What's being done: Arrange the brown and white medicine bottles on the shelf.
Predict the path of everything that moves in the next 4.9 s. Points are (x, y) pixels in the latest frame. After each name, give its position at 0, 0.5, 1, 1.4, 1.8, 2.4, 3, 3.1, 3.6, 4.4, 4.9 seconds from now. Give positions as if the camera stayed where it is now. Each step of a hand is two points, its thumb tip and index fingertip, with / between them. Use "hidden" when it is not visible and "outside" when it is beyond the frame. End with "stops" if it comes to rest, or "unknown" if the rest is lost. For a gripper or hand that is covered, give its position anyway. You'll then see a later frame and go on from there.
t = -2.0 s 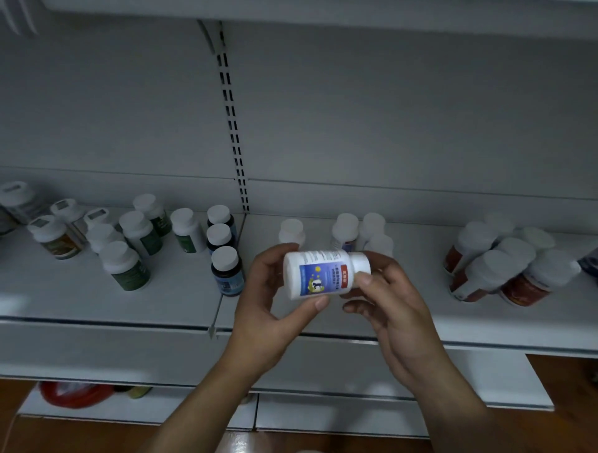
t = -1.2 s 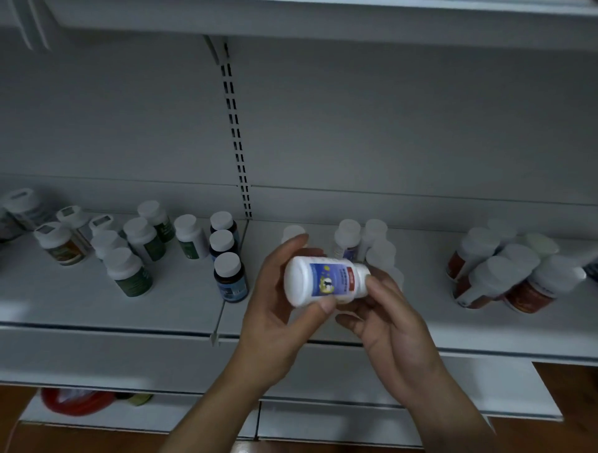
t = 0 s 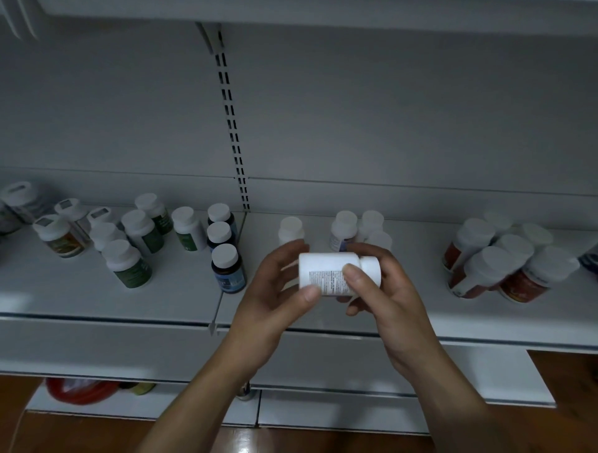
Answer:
white medicine bottle with blue label: (338, 274) (333, 271) (337, 266) (335, 264) (337, 266) (328, 264) (316, 263) (311, 265) (286, 264) (291, 238) (291, 238)
white medicine bottle with blue label: (344, 230) (344, 230) (344, 230) (344, 230) (344, 230) (344, 230) (344, 230) (344, 230) (339, 228) (324, 257) (324, 270)
left hand: (316, 285)/(308, 249) (310, 287)/(302, 246) (312, 280)/(305, 246) (311, 279)/(308, 247) (311, 277)/(312, 249) (324, 286)/(313, 251) (331, 287)/(313, 250) (326, 288)/(309, 256) (294, 282)/(290, 257) (327, 291)/(308, 245) (343, 294)/(329, 246)
right hand: (344, 274)/(344, 248) (346, 274)/(339, 251) (352, 264)/(341, 244) (347, 263)/(340, 243) (350, 259)/(340, 243) (339, 262)/(335, 253) (320, 268)/(327, 248) (312, 269)/(319, 250) (336, 220)/(345, 196) (317, 250)/(326, 225) (307, 291)/(321, 237)

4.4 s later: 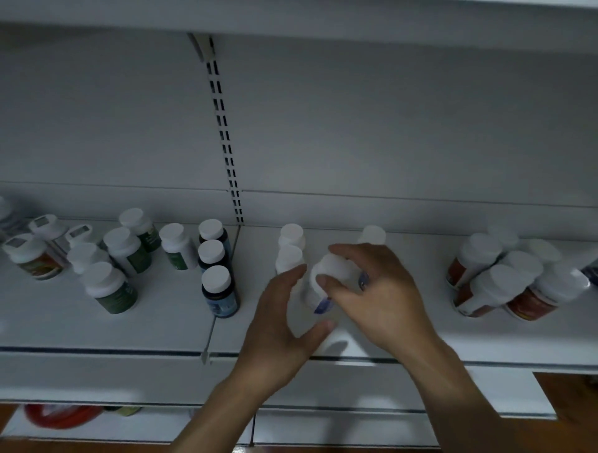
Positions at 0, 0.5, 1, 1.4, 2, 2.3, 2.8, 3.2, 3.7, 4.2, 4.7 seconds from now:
white medicine bottle with blue label: (328, 283) (331, 304) (333, 309) (348, 312) (347, 302) (343, 310) (352, 302) (354, 305) (353, 302) (357, 304) (357, 308)
left hand: (331, 319)/(310, 269) (352, 329)/(335, 274) (340, 336)/(311, 274) (356, 346)/(341, 266) (327, 326)/(322, 268) (314, 305)/(321, 286) (332, 319)/(322, 273) (336, 325)/(325, 272) (336, 324)/(326, 276) (332, 320)/(328, 288) (345, 333)/(332, 283)
right hand: (320, 276)/(329, 247) (313, 329)/(327, 266) (354, 326)/(348, 277) (370, 321)/(330, 292) (362, 320)/(366, 276) (352, 333)/(354, 278) (363, 312)/(357, 278) (370, 311)/(357, 276) (367, 309)/(358, 270) (372, 308)/(362, 269) (381, 302)/(359, 280)

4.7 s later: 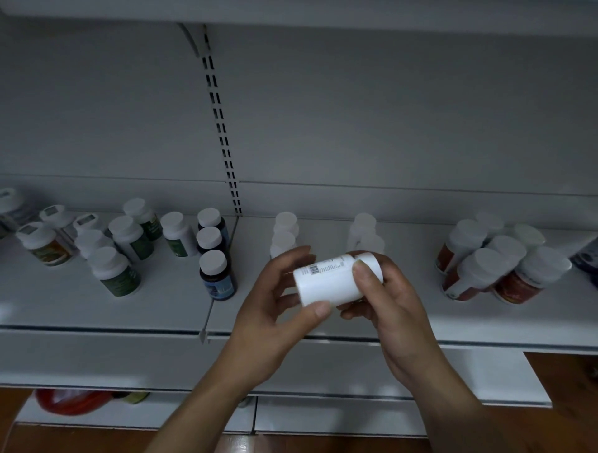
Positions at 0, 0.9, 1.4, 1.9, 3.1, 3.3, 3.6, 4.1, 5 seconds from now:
white medicine bottle with blue label: (336, 279) (327, 276) (316, 281) (286, 284) (282, 271) stops
white medicine bottle with blue label: (371, 277) (371, 277) (371, 277) (371, 277) (352, 307) (396, 295) (431, 283) (437, 285) (396, 278)
left hand: (324, 302)/(316, 259) (327, 292)/(325, 273) (326, 296)/(329, 272) (300, 298)/(283, 271) (354, 327)/(345, 281) (385, 321)/(368, 273) (397, 316)/(373, 267) (417, 309)/(402, 243) (366, 297)/(355, 248)
right hand: (357, 273)/(341, 257) (342, 271)/(336, 253) (324, 288)/(327, 262) (364, 282)/(387, 260) (339, 326)/(353, 272) (376, 315)/(385, 265) (418, 299)/(424, 258) (420, 286)/(374, 272) (404, 285)/(389, 257)

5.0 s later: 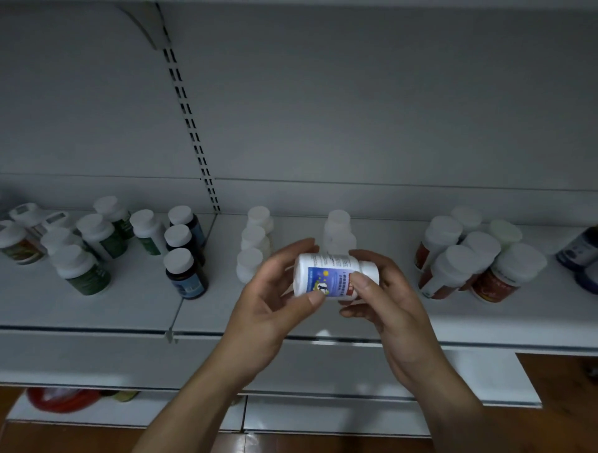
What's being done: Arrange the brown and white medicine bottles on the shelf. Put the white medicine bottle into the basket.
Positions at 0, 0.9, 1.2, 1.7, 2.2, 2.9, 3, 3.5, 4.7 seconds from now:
white medicine bottle with blue label: (335, 276) (349, 284) (345, 287) (331, 283) (279, 312) outside outside hidden hidden
left hand: (319, 296)/(312, 246) (333, 304)/(320, 256) (334, 307)/(320, 262) (320, 296)/(311, 258) (287, 321)/(288, 262) outside outside unknown
right hand: (355, 284)/(348, 255) (356, 291)/(352, 258) (354, 286)/(348, 259) (344, 280)/(345, 257) (308, 299)/(303, 305) outside outside unknown

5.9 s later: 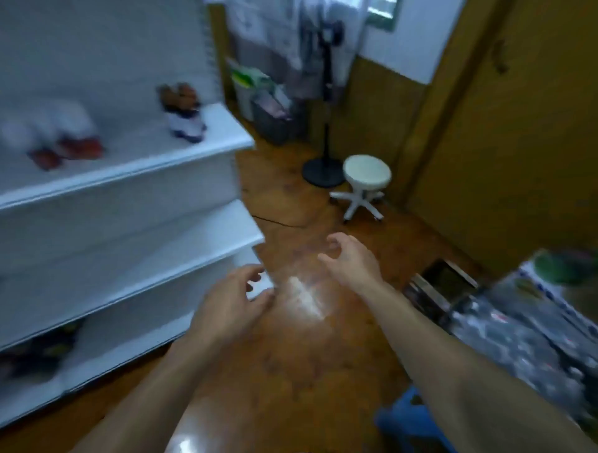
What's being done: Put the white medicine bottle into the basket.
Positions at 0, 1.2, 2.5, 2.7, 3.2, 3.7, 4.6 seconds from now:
left hand: (283, 288)/(278, 268) outside outside outside outside outside outside
right hand: (324, 255)/(334, 239) outside outside outside outside outside outside

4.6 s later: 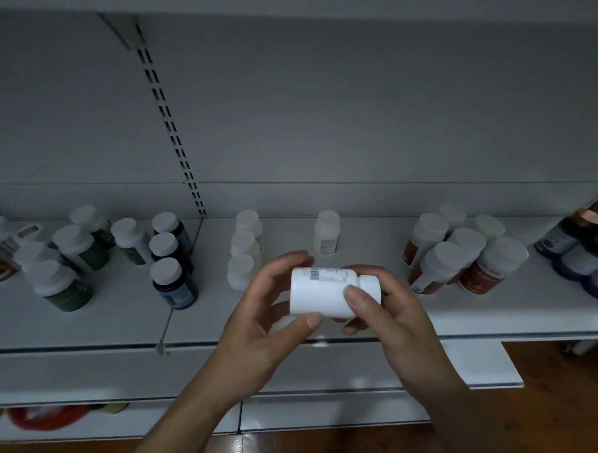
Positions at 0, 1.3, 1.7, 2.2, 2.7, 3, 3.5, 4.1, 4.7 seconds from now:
white medicine bottle with blue label: (334, 292) (320, 277) (321, 283) (325, 278) (320, 276) (308, 278) (266, 310) (263, 307) (301, 255)
white medicine bottle with blue label: (326, 233) (326, 233) (326, 233) (326, 233) (326, 233) (326, 233) (326, 233) (327, 252) (351, 268)
left hand: (319, 317)/(310, 261) (305, 283)/(303, 265) (304, 290)/(310, 273) (300, 289)/(313, 276) (304, 283)/(323, 283) (322, 308)/(306, 265) (281, 330)/(257, 300) (277, 326)/(254, 298) (309, 266)/(302, 259)
right hand: (351, 297)/(338, 273) (337, 285)/(331, 256) (333, 288)/(336, 252) (338, 286)/(334, 253) (329, 275)/(325, 253) (312, 282)/(311, 257) (325, 231)/(342, 208) (319, 253)/(334, 233) (342, 270)/(359, 247)

